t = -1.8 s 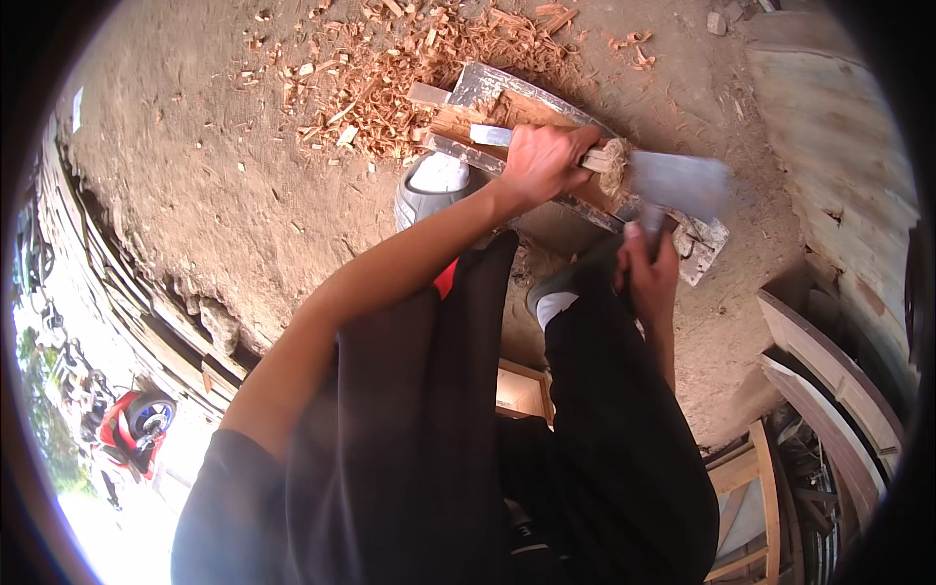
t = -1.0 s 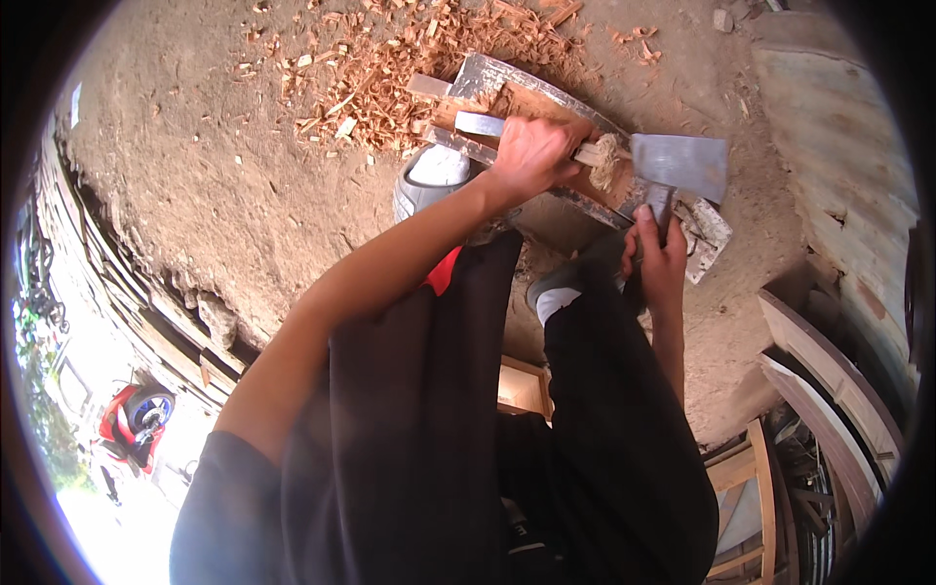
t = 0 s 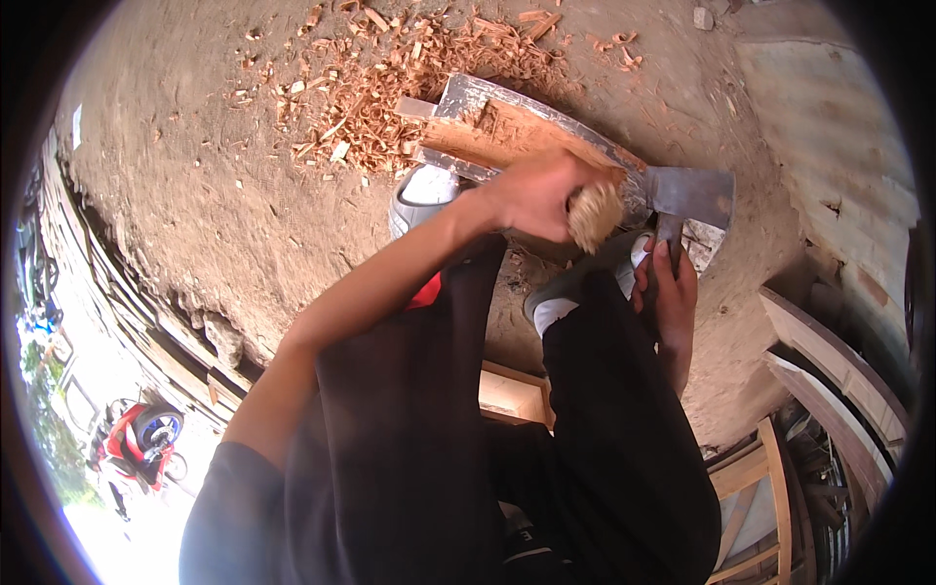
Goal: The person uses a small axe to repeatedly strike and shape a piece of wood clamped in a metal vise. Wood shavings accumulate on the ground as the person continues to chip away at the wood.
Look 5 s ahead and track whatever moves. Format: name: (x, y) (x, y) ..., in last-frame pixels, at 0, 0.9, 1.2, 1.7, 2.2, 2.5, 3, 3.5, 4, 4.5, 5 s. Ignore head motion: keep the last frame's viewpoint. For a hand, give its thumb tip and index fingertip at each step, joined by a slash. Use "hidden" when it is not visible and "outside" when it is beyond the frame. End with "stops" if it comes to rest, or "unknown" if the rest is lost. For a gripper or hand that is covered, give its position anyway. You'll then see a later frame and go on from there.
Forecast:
small axe with wooden handle: (676, 214) (667, 207) (802, 141) (624, 103) (656, 150) (655, 144) (779, 89) (663, 141) (660, 152) (686, 111) (652, 173)
chisel with frayed wooden handle: (553, 197) (480, 110) (490, 102) (475, 153) (431, 124) (452, 123) (502, 118) (494, 231) (446, 116) (489, 167) (491, 226)
left hand: (587, 223)/(596, 197) (527, 86)/(519, 102) (538, 94)/(529, 94) (515, 164)/(505, 160) (473, 113)/(462, 126) (498, 105)/(485, 125) (546, 122)/(540, 111) (526, 257)/(507, 246) (489, 97)/(478, 113) (511, 163)/(521, 147) (523, 249)/(503, 244)
right hand: (661, 241)/(645, 246) (655, 238)/(639, 246) (786, 185)/(750, 172) (610, 173)/(622, 185) (644, 208)/(633, 225) (648, 206)/(637, 222) (742, 141)/(708, 135) (649, 219)/(646, 215) (648, 220)/(637, 233) (672, 216)/(655, 198) (637, 245)/(649, 228)

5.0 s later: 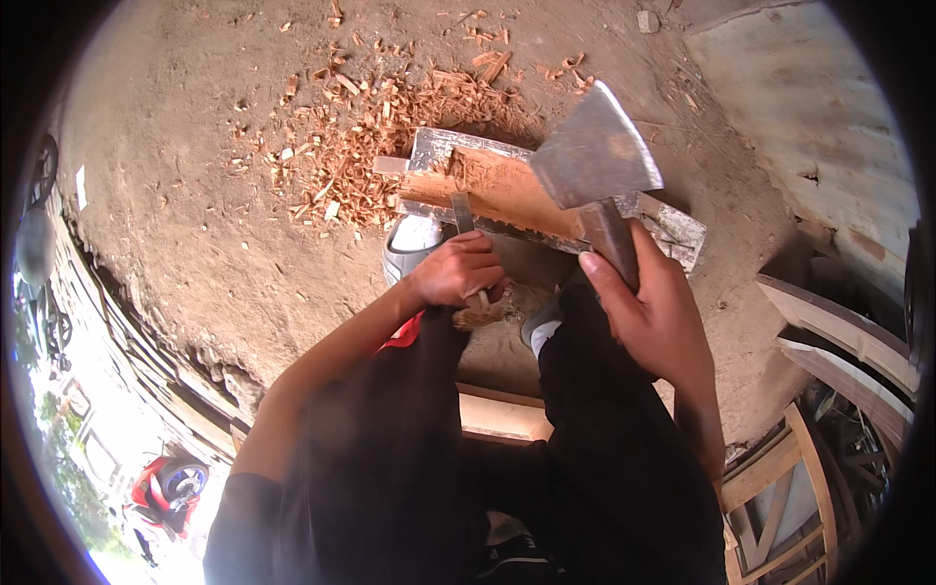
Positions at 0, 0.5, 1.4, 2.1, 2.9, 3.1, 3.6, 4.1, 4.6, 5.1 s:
small axe with wooden handle: (597, 190) (600, 202) (459, 149) (550, 158) (464, 150) (531, 153) (534, 174) (527, 64) (499, 139) (558, 164)
chisel with frayed wooden handle: (472, 263) (372, 171) (413, 228) (378, 167) (407, 242) (418, 257) (379, 174) (401, 167) (412, 262) (379, 171)
left hand: (505, 280)/(485, 278) (401, 134)/(390, 163) (440, 214)/(434, 214) (408, 157)/(400, 161) (438, 238)/(424, 238) (455, 258)/(433, 257) (410, 149)/(406, 168) (437, 164)/(444, 161) (446, 261)/(424, 259) (417, 149)/(409, 165)
right hand: (590, 260)/(605, 241) (597, 265)/(603, 269) (486, 229)/(513, 209) (554, 228)/(569, 239) (484, 233)/(516, 222) (535, 227)/(547, 220) (536, 243)/(557, 249) (513, 174)/(535, 177) (509, 215)/(537, 212) (554, 229)/(566, 249)

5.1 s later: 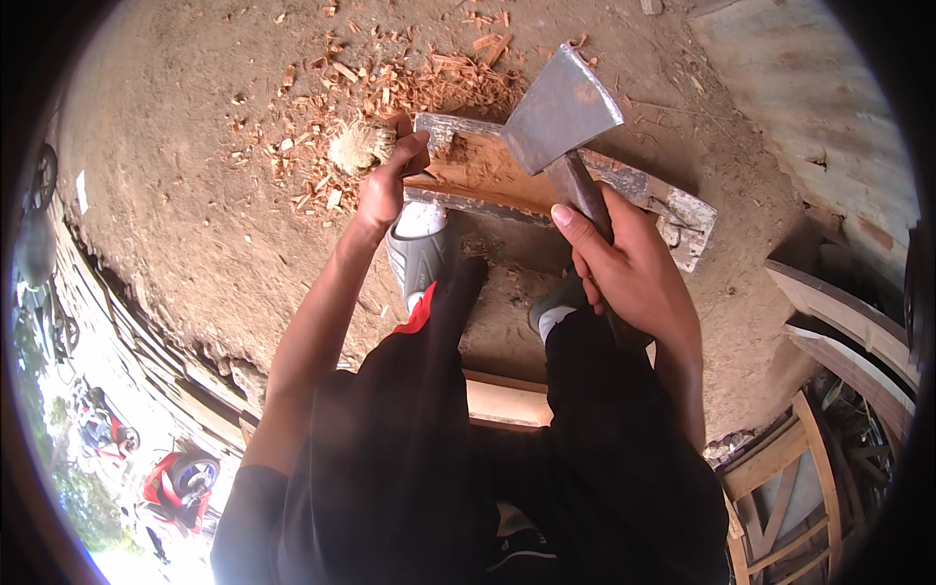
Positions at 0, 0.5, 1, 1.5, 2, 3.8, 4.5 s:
small axe with wooden handle: (563, 146) (562, 162) (565, 163) (562, 130) (428, 160) (493, 87) (553, 111)
chisel with frayed wooden handle: (380, 158) (395, 158) (346, 147) (388, 163) (405, 179) (443, 155) (402, 164)
left hand: (418, 135)/(410, 152) (431, 132)/(438, 148) (369, 111)/(353, 139) (426, 141)/(417, 159) (449, 173)/(451, 158) (481, 171)/(480, 139) (428, 168)/(437, 155)
right hand: (560, 213)/(574, 233) (561, 222)/(580, 249) (564, 220)/(577, 240) (565, 198)/(575, 216) (454, 222)/(482, 187) (502, 176)/(541, 154) (557, 197)/(577, 200)

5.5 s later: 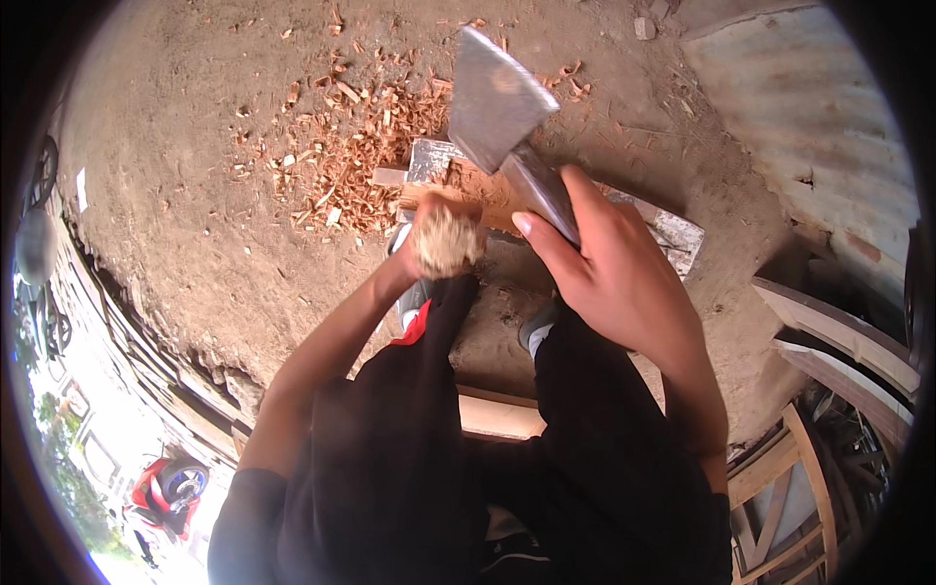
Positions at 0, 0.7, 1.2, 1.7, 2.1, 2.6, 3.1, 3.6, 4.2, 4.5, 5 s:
small axe with wooden handle: (515, 143) (547, 141) (576, 78) (514, 119) (534, 121) (499, 104) (526, 135) (527, 147) (536, 151) (534, 159) (481, 152)
chisel with frayed wooden handle: (445, 231) (443, 168) (437, 167) (431, 202) (418, 180) (433, 173) (399, 198) (418, 181) (430, 199) (431, 202) (434, 209)
left hand: (485, 240)/(470, 236) (474, 171)/(472, 178) (472, 163)/(470, 171) (468, 213)/(466, 199) (449, 182)/(453, 179) (471, 178)/(468, 168) (423, 203)/(433, 196) (443, 186)/(452, 186) (466, 212)/(467, 198) (468, 214)/(468, 195) (473, 222)/(471, 201)
right hand: (527, 219)/(559, 208) (559, 217)/(580, 216) (586, 181)/(589, 171) (527, 191)/(553, 186) (547, 202)/(571, 205) (500, 192)/(535, 177) (545, 211)/(574, 209) (545, 218)/(566, 213) (548, 222)/(563, 219) (546, 237)/(556, 202) (516, 232)/(547, 200)

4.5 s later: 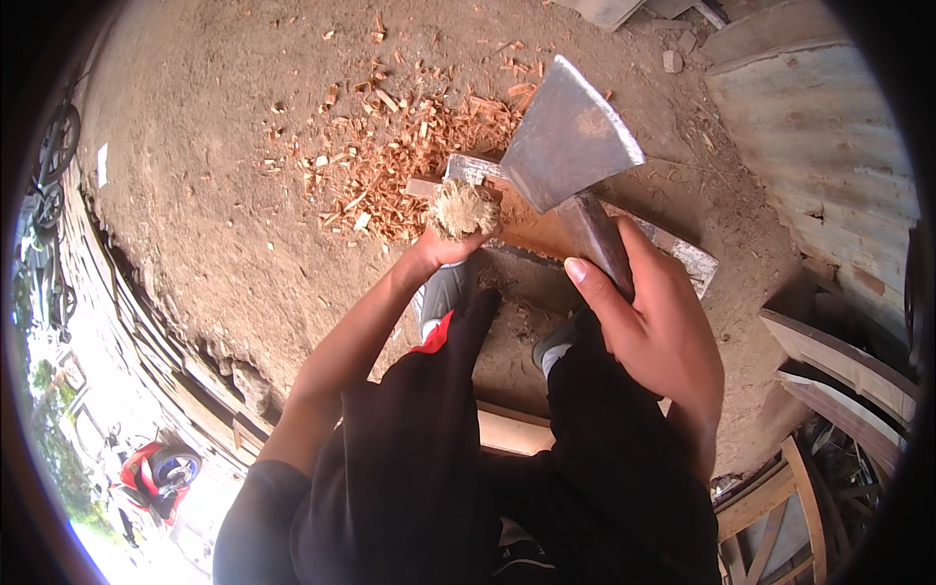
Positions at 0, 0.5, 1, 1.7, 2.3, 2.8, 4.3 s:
small axe with wooden handle: (575, 187) (527, 176) (584, 190) (625, 131) (551, 181) (589, 193) (609, 196)
chisel with frayed wooden handle: (461, 218) (463, 225) (430, 230) (458, 196) (453, 249) (455, 194) (448, 201)
left hand: (495, 233)/(496, 214) (500, 240)/(499, 221) (468, 232)/(455, 235) (484, 200)/(489, 201) (485, 257)/(480, 247) (475, 206)/(482, 201) (472, 212)/(482, 212)
right hand: (581, 261)/(589, 228) (554, 253)/(582, 226) (594, 258)/(611, 242) (623, 233)/(640, 224) (563, 257)/(587, 246) (592, 258)/(611, 257) (613, 267)/(624, 253)

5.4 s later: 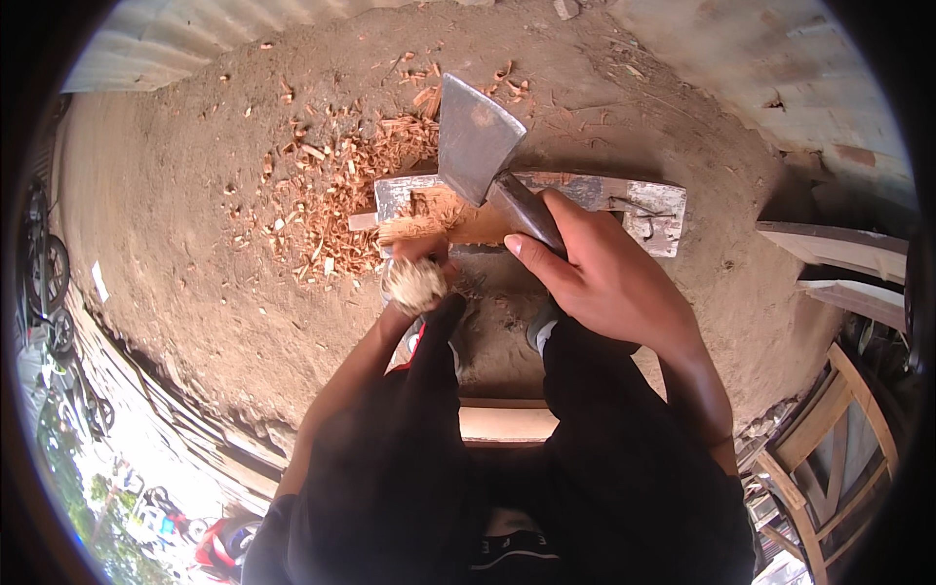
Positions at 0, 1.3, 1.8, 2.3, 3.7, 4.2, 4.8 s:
small axe with wooden handle: (497, 173) (499, 183) (514, 194) (486, 184) (455, 201) (524, 176) (499, 172)
chisel with frayed wooden handle: (417, 269) (411, 235) (436, 203) (434, 224) (424, 244) (397, 220) (413, 214)
left hand: (452, 261)/(437, 268) (448, 229)/(443, 237) (461, 210)/(466, 204) (467, 222)/(468, 214) (458, 245)/(455, 233) (418, 214)/(425, 231) (441, 222)/(448, 222)
right hand: (520, 243)/(541, 226) (519, 253)/(540, 231) (534, 259)/(557, 245) (518, 245)/(545, 228) (493, 267)/(507, 229) (540, 250)/(557, 243) (510, 289)/(521, 234)

